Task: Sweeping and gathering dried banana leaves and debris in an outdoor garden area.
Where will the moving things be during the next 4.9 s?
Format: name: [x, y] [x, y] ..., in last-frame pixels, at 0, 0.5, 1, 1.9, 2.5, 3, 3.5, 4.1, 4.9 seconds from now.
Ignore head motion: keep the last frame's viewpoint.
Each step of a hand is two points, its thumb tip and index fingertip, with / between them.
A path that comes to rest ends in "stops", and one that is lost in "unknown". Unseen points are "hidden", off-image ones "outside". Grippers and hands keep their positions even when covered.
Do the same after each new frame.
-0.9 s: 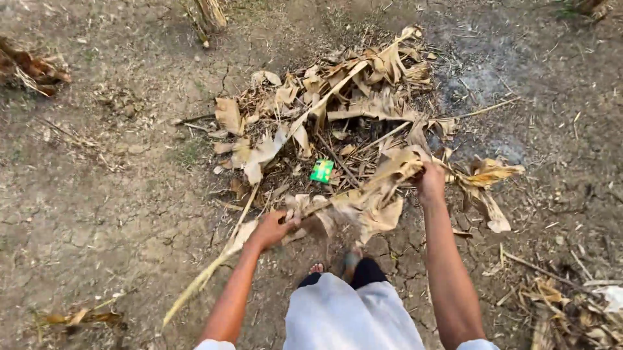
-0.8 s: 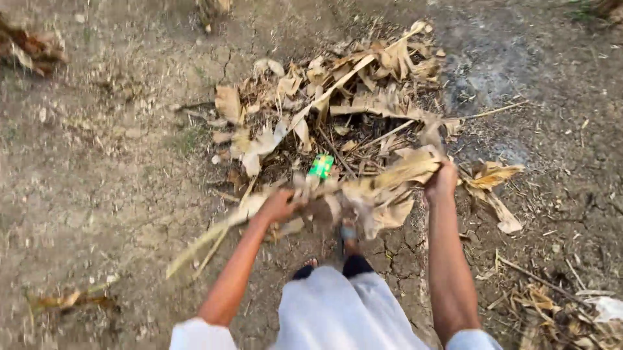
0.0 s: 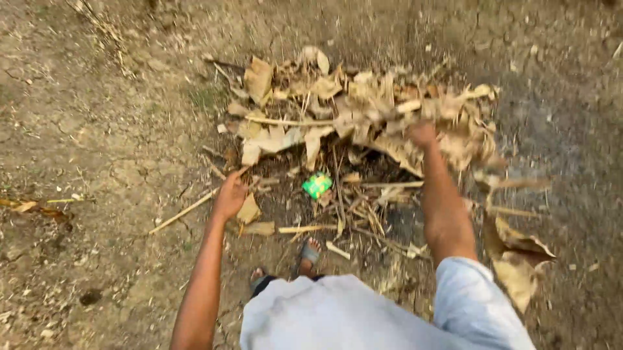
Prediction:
long dried banana leaf: [423, 115] [394, 136] [394, 136] hidden hidden hidden hidden hidden hidden
left hand: [247, 186]/[243, 170] [164, 255]/[165, 248] outside outside outside outside outside outside outside
right hand: [403, 135]/[405, 135] [299, 178]/[302, 179] [170, 217]/[173, 215] outside outside outside outside outside outside

